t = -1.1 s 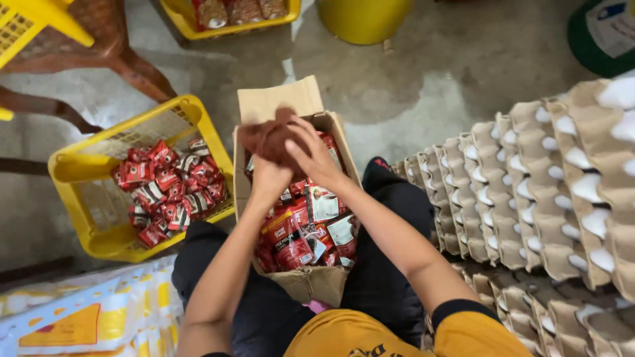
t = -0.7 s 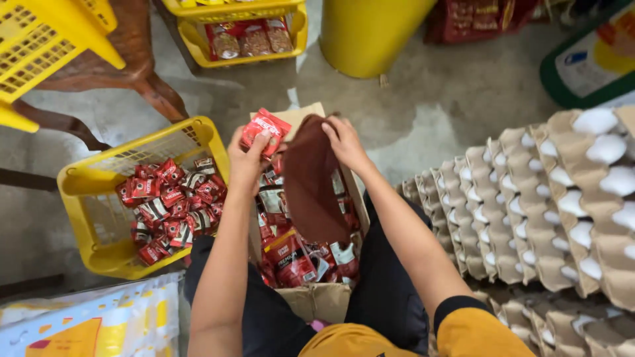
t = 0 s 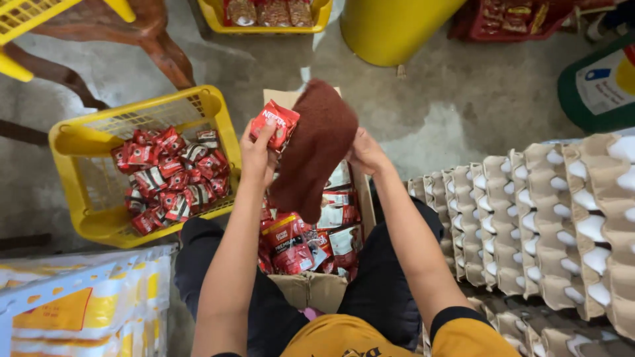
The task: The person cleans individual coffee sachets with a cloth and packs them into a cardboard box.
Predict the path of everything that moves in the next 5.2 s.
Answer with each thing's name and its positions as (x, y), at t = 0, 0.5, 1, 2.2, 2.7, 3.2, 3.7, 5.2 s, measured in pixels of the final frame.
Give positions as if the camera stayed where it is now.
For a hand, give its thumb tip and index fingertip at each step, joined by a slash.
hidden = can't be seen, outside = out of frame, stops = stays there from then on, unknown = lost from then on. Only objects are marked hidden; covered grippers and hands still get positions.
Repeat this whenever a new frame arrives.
dark reddish-brown cloth: (316, 145) (327, 141) (333, 134) (337, 132) (321, 151) (324, 156) (326, 154) (320, 148)
red Nescafe coffee sachet: (275, 126) (309, 154) (315, 162) (293, 140) (298, 146) (302, 151) (296, 151) (290, 160)
left hand: (270, 123)/(267, 119) (318, 158)/(315, 142) (324, 163)/(319, 141) (289, 152)/(274, 130) (304, 153)/(295, 143) (309, 160)/(309, 148) (296, 152)/(293, 139) (284, 143)/(286, 140)
right hand: (336, 134)/(326, 132) (321, 135)/(316, 130) (322, 141)/(321, 128) (352, 134)/(341, 121) (318, 144)/(317, 132) (322, 148)/(318, 133) (323, 151)/(319, 136) (301, 156)/(312, 133)

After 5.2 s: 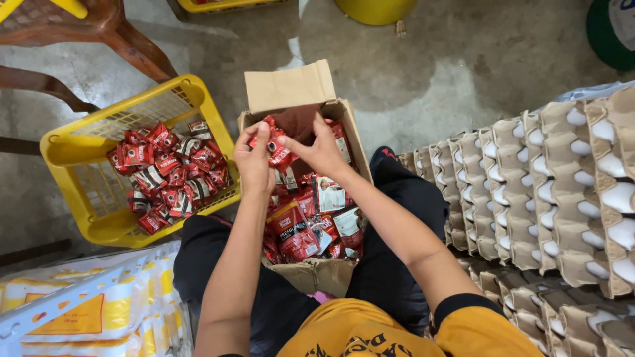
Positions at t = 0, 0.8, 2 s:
red Nescafe coffee sachet: (273, 144) (256, 144) (262, 112)
left hand: (262, 126)/(264, 123) (233, 125)/(237, 126) (260, 130)/(255, 127)
right hand: (280, 139)/(290, 111) (284, 148)/(285, 134) (305, 115)/(299, 105)

